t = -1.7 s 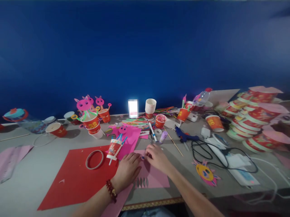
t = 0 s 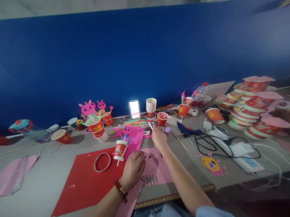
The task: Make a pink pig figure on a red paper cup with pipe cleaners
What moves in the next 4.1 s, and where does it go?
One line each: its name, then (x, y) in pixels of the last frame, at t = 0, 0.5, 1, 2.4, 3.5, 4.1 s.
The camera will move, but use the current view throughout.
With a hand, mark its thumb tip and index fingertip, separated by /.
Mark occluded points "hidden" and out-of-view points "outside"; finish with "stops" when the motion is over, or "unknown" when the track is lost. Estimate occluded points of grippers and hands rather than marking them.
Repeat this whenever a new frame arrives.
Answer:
white marker with blue band: (151, 127) (154, 156) (222, 148) (155, 139) stops
left hand: (144, 160)/(148, 158) (148, 164)/(147, 168) (138, 171)/(134, 180) (149, 171)/(151, 166) stops
right hand: (154, 130)/(153, 127) (147, 157)/(151, 163) (204, 142)/(206, 151) (154, 153)/(154, 156) stops

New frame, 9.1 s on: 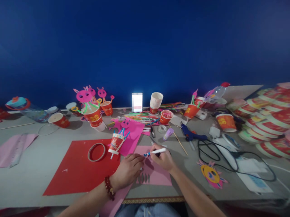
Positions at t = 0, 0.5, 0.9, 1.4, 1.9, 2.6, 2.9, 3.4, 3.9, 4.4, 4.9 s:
white marker with blue band: (157, 151) (156, 152) (156, 152) (160, 150) (156, 166) (153, 183) (150, 187) (153, 189) (197, 168) (190, 156) (149, 140)
left hand: (142, 169)/(145, 165) (143, 169)/(146, 164) (142, 169)/(146, 164) (142, 168)/(145, 164) (144, 170)/(145, 162) (132, 168)/(132, 176) unknown
right hand: (151, 152)/(152, 155) (151, 153)/(152, 156) (152, 153)/(152, 156) (153, 150)/(154, 153) (149, 164)/(149, 166) (136, 175)/(136, 178) (132, 175)/(130, 179) (135, 171)/(136, 173) (179, 153)/(174, 161) (179, 148)/(176, 149) (156, 142)/(154, 138)

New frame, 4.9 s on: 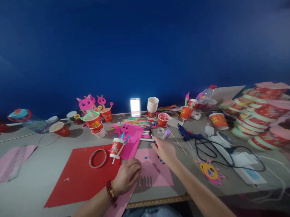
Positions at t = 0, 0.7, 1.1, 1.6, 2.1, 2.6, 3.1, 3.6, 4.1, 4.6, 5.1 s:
red paper cup pig figure with blue arms: (117, 148) (117, 148) (117, 148) (117, 148) (117, 148) (117, 146) (129, 159) (131, 160) stops
small pink paper cutout with blue heart: (146, 157) (145, 159) (146, 157) (147, 154) (147, 150) (147, 149) (149, 148) (149, 146) (152, 146) (149, 146) (148, 145)
left hand: (139, 170)/(143, 172) (143, 169)/(146, 170) (140, 167)/(144, 165) (139, 166)/(143, 167) (126, 155)/(129, 149) (119, 147)/(113, 137) (135, 161)/(123, 145) (137, 163)/(125, 147) (138, 163)/(126, 147) (138, 163)/(127, 148) (139, 164)/(128, 149)
right hand: (155, 144)/(153, 140) (149, 158)/(149, 160) (151, 157)/(150, 158) (149, 160)/(147, 160) (150, 150)/(151, 153) (149, 148)/(151, 152) (154, 149)/(154, 152) (153, 146)/(154, 149) (155, 145)/(155, 149) (151, 146)/(152, 150) (149, 146)/(150, 147)

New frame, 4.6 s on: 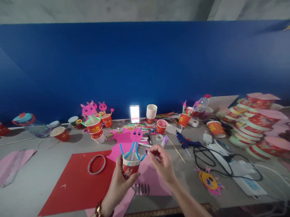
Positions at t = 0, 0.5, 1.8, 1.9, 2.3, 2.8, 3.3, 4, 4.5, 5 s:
left hand: (137, 170)/(125, 154) (137, 171)/(127, 155) (137, 171)/(128, 156) (138, 171)/(128, 156) (138, 172)/(129, 157) (138, 174)/(126, 156) (138, 173)/(128, 157) (138, 172)/(128, 157) (130, 169)/(122, 155) (130, 168)/(123, 154)
right hand: (149, 152)/(150, 155) (147, 151)/(148, 153) (148, 152)/(149, 152) (148, 152)/(149, 150) (148, 152)/(149, 158) (148, 152)/(150, 158) (151, 150)/(150, 159) (148, 154)/(149, 155) (164, 168)/(159, 166) (162, 168)/(160, 168)

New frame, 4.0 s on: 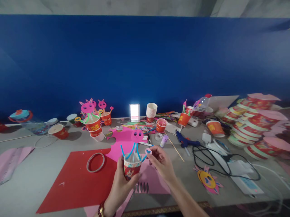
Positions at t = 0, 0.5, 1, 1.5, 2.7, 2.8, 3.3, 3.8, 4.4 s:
red paper cup pig figure with blue arms: (132, 168) (130, 169) (130, 168) (136, 167) (141, 173) stops
small pink paper cutout with blue heart: hidden (158, 163) (158, 163) (159, 161) (135, 151) (135, 151) (134, 151) (134, 152) (135, 154)
left hand: (137, 171)/(127, 156) (129, 167)/(121, 153) (130, 167)/(123, 153) (136, 169)/(129, 154) (140, 179)/(135, 156) (140, 179)/(135, 156) (140, 179)/(134, 156) (140, 180)/(135, 156) (141, 182)/(136, 157)
right hand: (148, 153)/(148, 154) (163, 167)/(158, 165) (161, 166)/(159, 167) (160, 165)/(161, 168) (135, 150)/(136, 152) (135, 150)/(136, 152) (136, 152)/(136, 151) (136, 153)/(135, 151) (135, 152)/(136, 148)

